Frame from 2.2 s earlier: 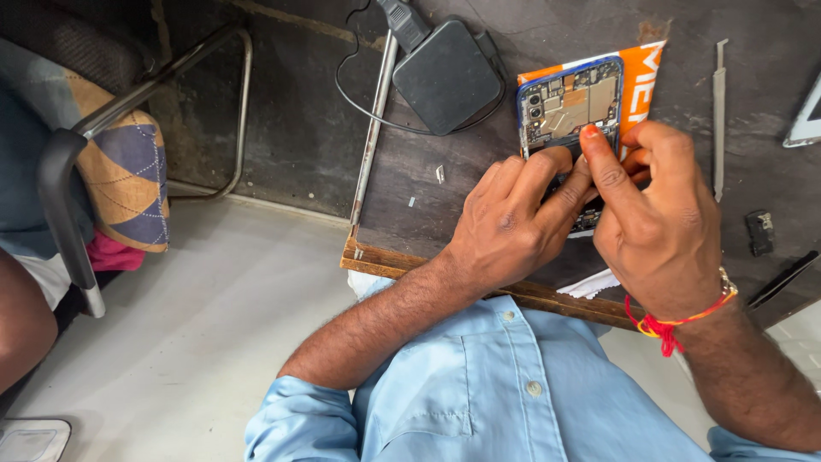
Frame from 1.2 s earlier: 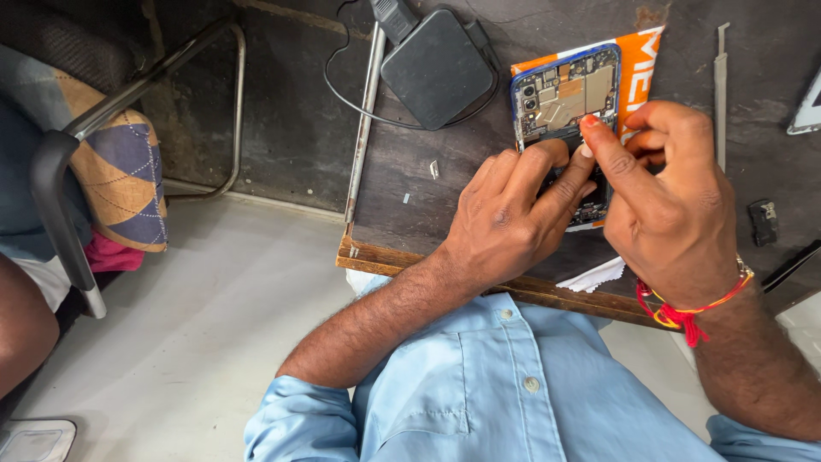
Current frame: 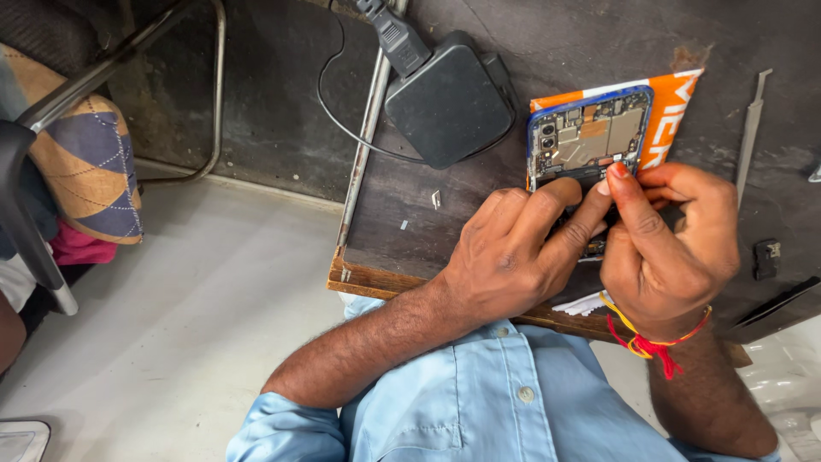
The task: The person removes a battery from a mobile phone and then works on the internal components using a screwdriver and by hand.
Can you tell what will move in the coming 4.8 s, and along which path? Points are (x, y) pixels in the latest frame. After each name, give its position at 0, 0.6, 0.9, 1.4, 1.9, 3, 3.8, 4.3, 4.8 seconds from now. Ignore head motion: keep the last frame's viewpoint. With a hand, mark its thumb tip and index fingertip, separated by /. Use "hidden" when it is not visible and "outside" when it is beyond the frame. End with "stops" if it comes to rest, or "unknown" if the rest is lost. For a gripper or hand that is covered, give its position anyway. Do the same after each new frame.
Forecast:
opened blue smartphone: (584, 171) (585, 169) (584, 171) (584, 169) (585, 166) (577, 170) (570, 176) (575, 180) (572, 190)
left hand: (582, 233)/(608, 186) (575, 241)/(609, 199) (573, 240)/(606, 197) (570, 238)/(604, 195) (564, 236)/(600, 198) (565, 233)/(600, 199) (560, 238)/(600, 203) (560, 247)/(587, 223) (555, 254)/(560, 210)
right hand: (631, 190)/(616, 165) (638, 191)/(637, 170) (635, 195)/(634, 173) (639, 186)/(605, 167) (623, 196)/(597, 156) (605, 159)/(651, 137) (606, 152)/(645, 134) (608, 155)/(651, 131) (597, 221)/(586, 210)

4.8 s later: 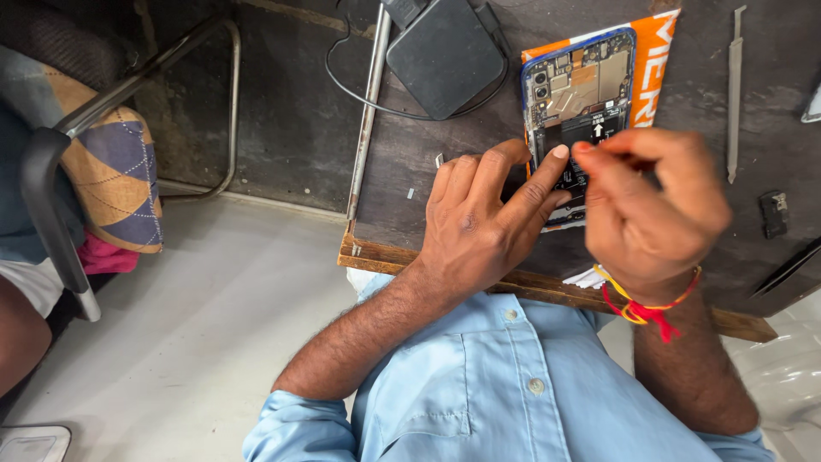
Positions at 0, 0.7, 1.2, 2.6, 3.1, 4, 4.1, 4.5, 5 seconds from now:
opened blue smartphone: (575, 128) (582, 116) (584, 112) (578, 113) (583, 115) stops
left hand: (562, 198)/(564, 147) (550, 190)/(560, 149) (545, 187)/(559, 146) (541, 187)/(557, 144) (544, 188)/(561, 148) (538, 188)/(557, 144) (537, 189)/(557, 146) (537, 190)/(553, 152) (555, 189)/(562, 147)
right hand: (601, 158)/(590, 141) (587, 147)/(547, 123) (582, 148)/(551, 117) (578, 159)/(554, 117) (575, 153)/(552, 117) (569, 156)/(550, 116) (565, 157)/(549, 116) (561, 167)/(549, 114) (585, 152)/(558, 117)

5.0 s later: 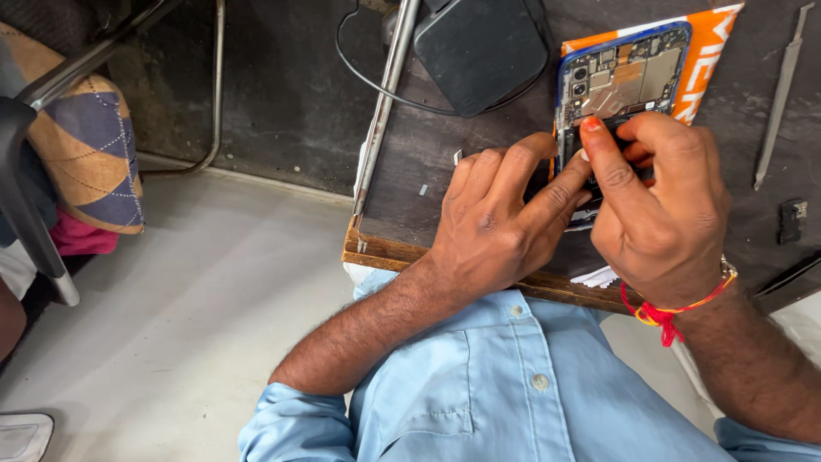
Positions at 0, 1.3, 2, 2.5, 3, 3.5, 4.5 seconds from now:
opened blue smartphone: (616, 122) (611, 133) (612, 151) (621, 171) (624, 174) (622, 175) (645, 225)
orange and white flat pack: (630, 117) (630, 117) (630, 117) (622, 153) (625, 158) (618, 160) (642, 223)
left hand: (578, 199)/(590, 156) (585, 207)/(603, 159) (584, 218)/(598, 165) (562, 138)/(702, 43) (540, 138)/(675, 54) (499, 154)/(609, 61) (488, 289)/(489, 280)
right hand: (612, 162)/(589, 124) (674, 146)/(659, 107) (586, 225)/(734, 178) (561, 223)/(732, 191) (580, 232)/(730, 198) (588, 230)/(732, 193) (664, 319)/(706, 317)

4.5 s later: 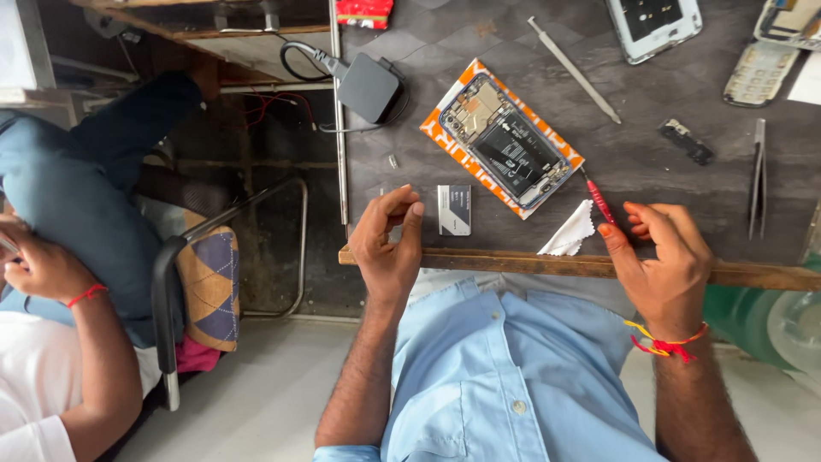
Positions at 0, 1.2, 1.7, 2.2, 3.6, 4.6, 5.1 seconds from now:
small black phone speaker module: (686, 141) (686, 141) (687, 140) (585, 194) (562, 179) (543, 178) (542, 175)
left hand: (418, 202)/(410, 188) (439, 202)/(429, 197) (440, 194)/(432, 193) (442, 194)/(433, 194) (447, 191)/(438, 192) (468, 196)/(459, 185) (523, 184)/(531, 161)
right hand: (601, 225)/(627, 206) (644, 197)/(655, 183) (679, 152)/(692, 130) (591, 192)/(593, 166) (572, 170)/(582, 156) (564, 156)/(568, 142) (565, 156)/(572, 142)

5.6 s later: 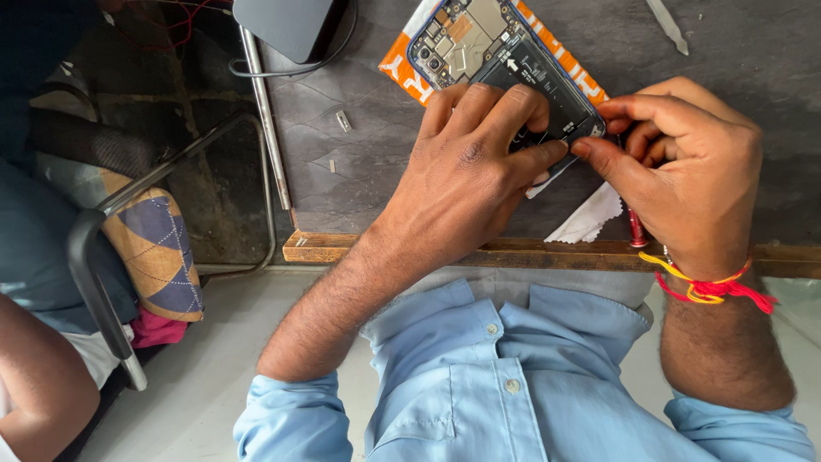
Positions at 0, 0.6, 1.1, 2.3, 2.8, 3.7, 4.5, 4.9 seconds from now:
orange and white flat pack: (496, 85) (496, 85) (496, 85) (496, 85) (504, 84) (513, 82) stops
small black phone speaker module: (571, 144) (576, 148) (581, 142) (571, 161) (563, 161) stops
red precision screwdriver: (635, 226) (635, 226) (635, 226) (635, 226) (635, 226) (635, 226) (600, 194) (595, 174)
left hand: (532, 179)/(564, 147) (543, 163)/(568, 138) (530, 165)/(587, 134) (523, 169)/(561, 140) (495, 181)/(494, 169) (487, 184)/(491, 169) (498, 139)/(467, 74) (496, 129)/(467, 53)
right hand: (581, 142)/(602, 105) (602, 130)/(625, 104) (727, 80)/(709, 92) (626, 118)/(642, 107) (553, 172)/(603, 126) (613, 159)/(642, 142) (580, 180)/(603, 166) (574, 171)/(596, 158)

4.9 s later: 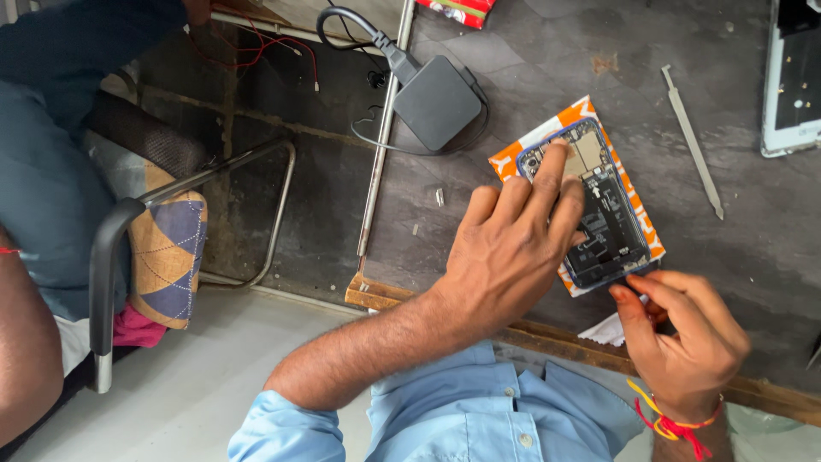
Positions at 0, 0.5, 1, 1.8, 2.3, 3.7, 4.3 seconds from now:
opened blue smartphone: (584, 201) (583, 195) (583, 203) (590, 211) (587, 219) (597, 206) (596, 211)
red precision screwdriver: (650, 302) (654, 300) (659, 299) (657, 307) (660, 301) (690, 288) (763, 271)
left hand: (574, 240)/(571, 179) (580, 266)/(578, 203) (596, 257)/(588, 179) (566, 228)/(563, 148) (555, 120)/(574, 111) (559, 119)/(590, 88) (553, 118)/(600, 81)
right hand: (616, 285)/(638, 280) (629, 284)/(650, 281) (626, 288)/(646, 283) (628, 290)/(647, 287) (646, 302)/(662, 293) (715, 311)/(717, 302) (789, 301)/(788, 302)

